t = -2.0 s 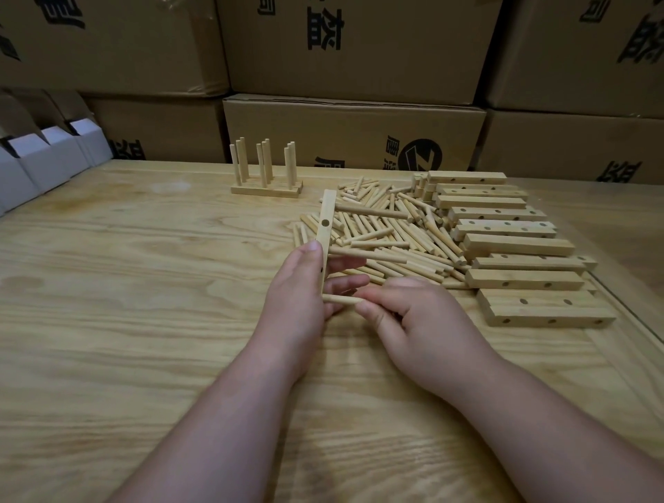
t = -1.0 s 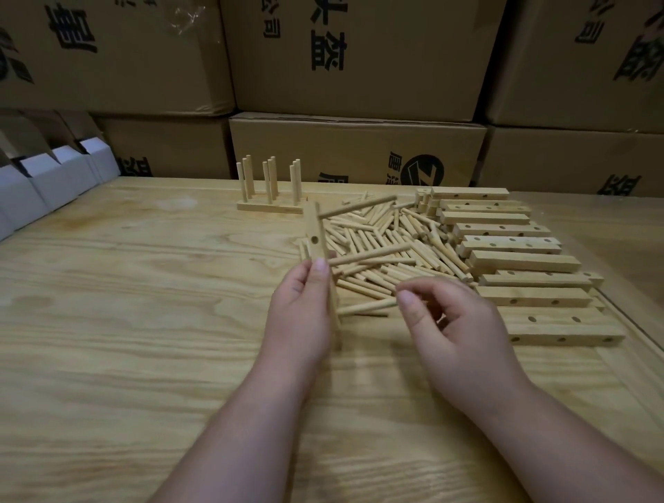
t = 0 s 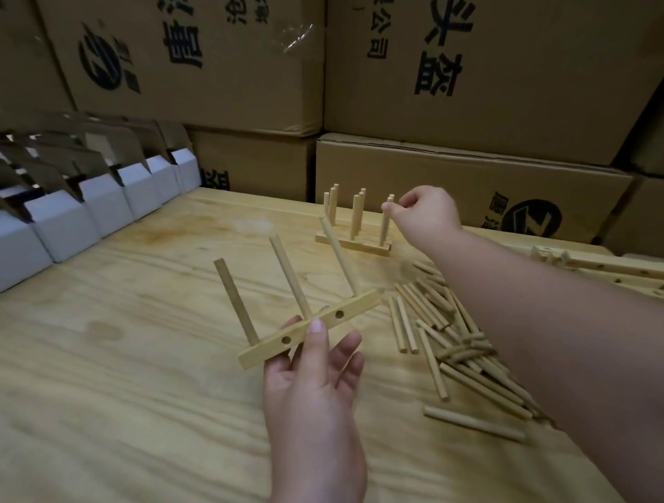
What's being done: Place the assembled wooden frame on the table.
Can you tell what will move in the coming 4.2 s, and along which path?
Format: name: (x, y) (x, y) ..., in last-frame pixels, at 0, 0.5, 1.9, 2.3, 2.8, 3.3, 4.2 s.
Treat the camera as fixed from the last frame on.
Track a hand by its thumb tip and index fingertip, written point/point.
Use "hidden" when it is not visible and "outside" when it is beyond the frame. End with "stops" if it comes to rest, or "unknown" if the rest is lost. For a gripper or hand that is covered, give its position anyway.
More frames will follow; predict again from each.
wooden strip with three pegs: (311, 328) (307, 329) (314, 330) (316, 330) (318, 332) (320, 334) (339, 331)
wooden strip with three pegs: (353, 245) (350, 244) (330, 266) (346, 251) (346, 241) (359, 241) (359, 241)
left hand: (315, 320)/(299, 317) (308, 320)/(296, 315) (310, 323)/(301, 320) (314, 323)/(306, 319) (317, 324)/(305, 322) (316, 328)/(306, 322) (337, 326)/(322, 311)
right hand: (385, 199)/(396, 200) (381, 204)/(381, 201) (332, 261)/(337, 258) (353, 244)/(367, 253) (372, 242)/(365, 252) (379, 234)/(411, 228) (389, 226)/(393, 237)

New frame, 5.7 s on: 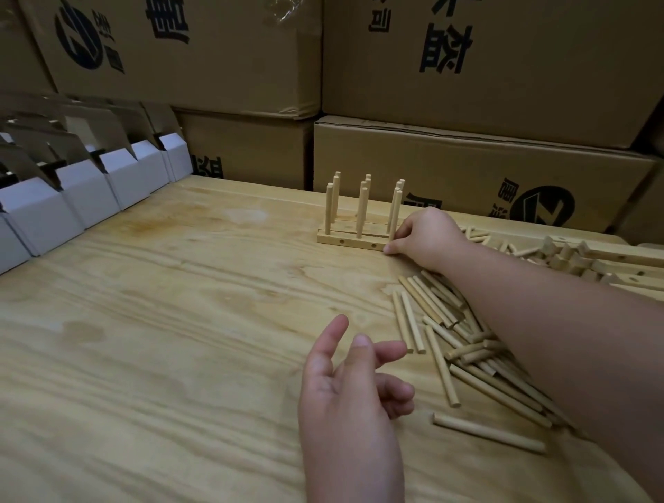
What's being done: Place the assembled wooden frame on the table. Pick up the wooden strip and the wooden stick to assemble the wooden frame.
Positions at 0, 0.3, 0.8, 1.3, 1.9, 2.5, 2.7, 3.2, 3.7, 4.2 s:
wooden strip with holes: hidden hidden hidden hidden outside outside outside (478, 395) (488, 410) (422, 391)
round wooden stick: (488, 432) (488, 432) (488, 432) (488, 432) (488, 432) (488, 432) (488, 432) (488, 432) (488, 432) (513, 441)
left hand: (349, 333)/(336, 313) (352, 335)/(350, 321) (359, 339)/(363, 328) (362, 339)/(370, 332) (499, 392)/(512, 409) (534, 427)/(571, 441) (546, 436)/(570, 441) (428, 352)/(438, 349) (458, 362)/(458, 333) (407, 335)/(434, 344)
right hand: (381, 250)/(392, 249) (383, 243)/(394, 245) (381, 243)/(396, 245) (410, 216)/(414, 233) outside outside/(631, 476) outside/(624, 494) (618, 465)/(563, 460) outside/(497, 457) (551, 480)/(536, 460)

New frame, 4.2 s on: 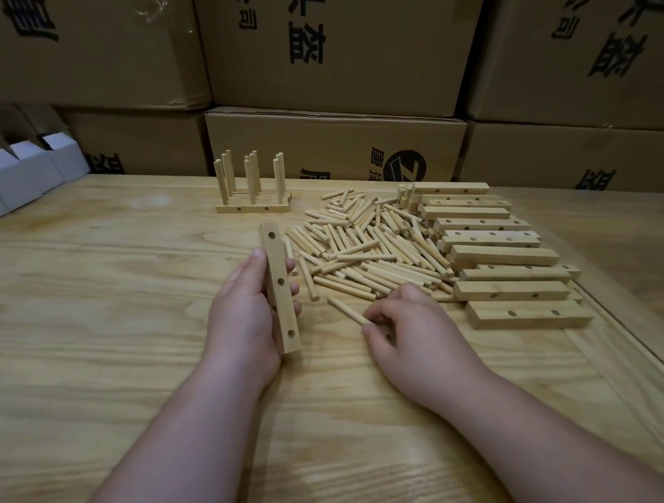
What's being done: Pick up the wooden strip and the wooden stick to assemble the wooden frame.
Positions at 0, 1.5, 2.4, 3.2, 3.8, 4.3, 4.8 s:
wooden strip with holes: (279, 287) (311, 319) (307, 274) (331, 290) (312, 291) (311, 288) (307, 290)
round wooden stick: (355, 315) (374, 275) (297, 204) (349, 218) (351, 228) (354, 230) (363, 244)
round wooden stick: hidden hidden (393, 276) (397, 278) (362, 286) (360, 292) (357, 298)
left hand: (259, 247)/(287, 256) (326, 269)/(332, 270) (294, 257)/(306, 254) (323, 268)/(323, 255) (313, 265)/(319, 259) (310, 258)/(330, 268) (314, 261)/(326, 267)
right hand: (364, 323)/(360, 317) (386, 287)/(384, 270) (400, 299)/(390, 289) (405, 287)/(403, 281) (380, 297)/(376, 285) (376, 302)/(371, 290) (370, 307)/(365, 294)

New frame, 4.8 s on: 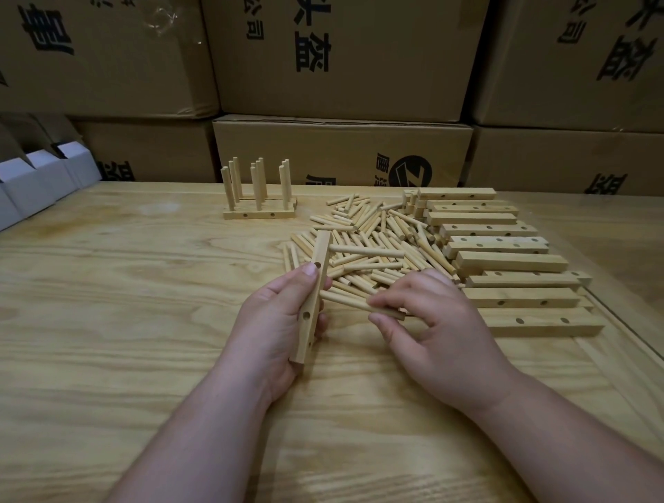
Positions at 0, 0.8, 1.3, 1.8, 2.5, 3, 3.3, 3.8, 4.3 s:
wooden strip with holes: (311, 297) (314, 297) (327, 302) (331, 298) (329, 306) (322, 301) (304, 283) (309, 276) (312, 276)
round wooden stick: (367, 251) (373, 257) (387, 262) (395, 264) (388, 266) (383, 250) (308, 217) (300, 213) (307, 213)
round wooden stick: (361, 305) (362, 305) (372, 311) (370, 311) (382, 316) (377, 300) (330, 242) (331, 233) (338, 238)
left hand: (318, 268)/(330, 274) (321, 270)/(331, 273) (332, 272)/(342, 282) (338, 274)/(346, 261) (338, 276)/(346, 284) (323, 267)/(340, 280) (294, 264)/(306, 263) (305, 267)/(301, 253) (311, 268)/(307, 255)
right hand: (374, 314)/(369, 301) (379, 310)/(369, 298) (367, 317)/(361, 303) (372, 313)/(365, 327) (422, 272)/(416, 271) (438, 261)/(426, 257) (409, 296)/(404, 285) (378, 323)/(370, 310) (397, 308)/(390, 307)

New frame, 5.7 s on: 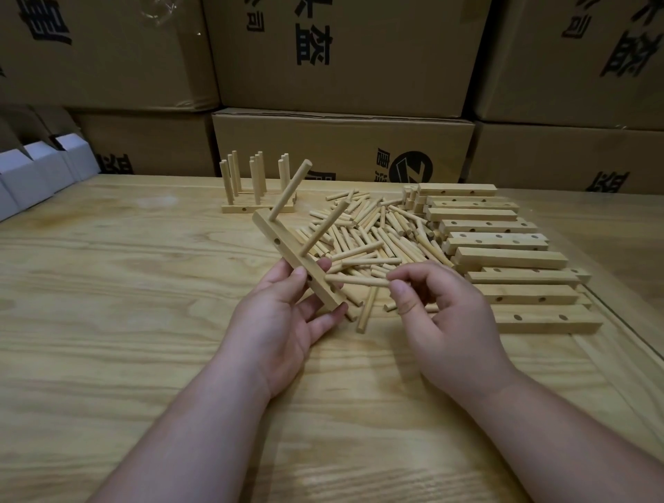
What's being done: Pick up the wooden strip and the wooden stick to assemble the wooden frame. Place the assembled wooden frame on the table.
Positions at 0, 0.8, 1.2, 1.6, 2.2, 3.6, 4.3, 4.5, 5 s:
wooden strip with holes: (298, 261) (309, 251) (310, 254) (325, 261) (338, 261) (273, 247) (213, 234) (211, 225) (244, 214)
round wooden stick: (289, 190) (340, 190) (342, 193) (358, 200) (388, 226) (235, 171) (182, 180) (169, 192) (215, 188)
round wooden stick: (324, 228) (358, 243) (359, 246) (371, 249) (387, 258) (297, 198) (235, 196) (217, 193) (249, 190)
round wooden stick: (363, 280) (369, 289) (370, 294) (375, 302) (370, 299) (351, 224) (280, 205) (259, 189) (279, 193)
left hand: (306, 271)/(316, 249) (311, 270)/(324, 254) (312, 272)/(327, 258) (325, 274)/(334, 265) (340, 267)/(353, 282) (336, 272)/(338, 259) (283, 252)/(285, 235) (289, 264)/(284, 236) (284, 263)/(289, 238)
right hand: (396, 286)/(386, 278) (391, 288)/(382, 278) (391, 289)/(386, 291) (371, 312)/(364, 295) (373, 297)/(367, 291) (359, 283)/(351, 262) (255, 244)/(264, 251) (250, 221)/(264, 230) (271, 220)/(281, 216)

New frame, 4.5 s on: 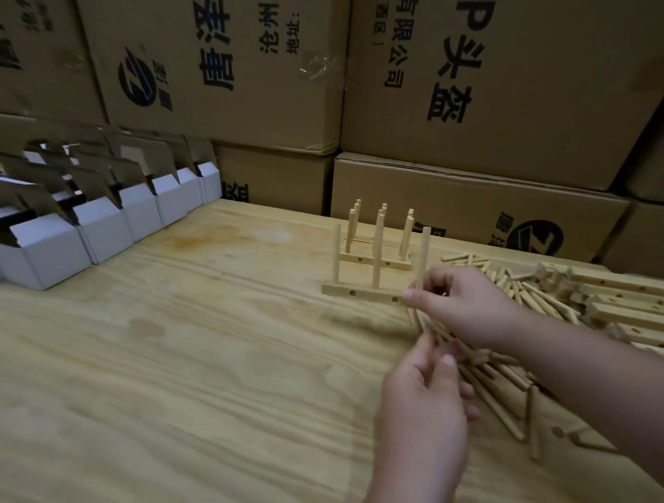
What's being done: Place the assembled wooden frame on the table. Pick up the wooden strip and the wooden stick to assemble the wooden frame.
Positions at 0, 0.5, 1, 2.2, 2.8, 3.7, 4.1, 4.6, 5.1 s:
wooden strip with holes: (371, 295) (372, 271) (369, 269) (371, 265) (378, 268) stops
round wooden stick: (336, 254) (349, 241) (346, 240) (349, 236) (355, 239) stops
round wooden stick: (378, 259) (379, 246) (375, 244) (378, 240) (384, 243) stops
round wooden stick: (422, 261) (410, 253) (407, 248) (408, 246) stops
wooden strip with holes: outside outside outside outside outside outside (589, 437) (487, 403) (460, 403)
round wooden stick: (534, 422) (534, 422) (534, 422) (534, 422) (534, 422) (534, 422) (534, 422) (534, 422) (549, 442)
left hand: (449, 354)/(452, 323) (446, 353)/(454, 324) (448, 355)/(459, 328) (453, 354)/(464, 328) (451, 339)/(465, 316) (543, 428)/(582, 426) (574, 423)/(573, 374) (484, 356)/(533, 375) (471, 357)/(498, 362)
right hand: (401, 292)/(411, 302) (393, 278)/(403, 275) (396, 269)/(404, 273) (397, 266)/(407, 273) (584, 430)/(571, 444) outside/(605, 471) (635, 469)/(623, 434) (579, 451)/(566, 395) (548, 468)/(550, 468)

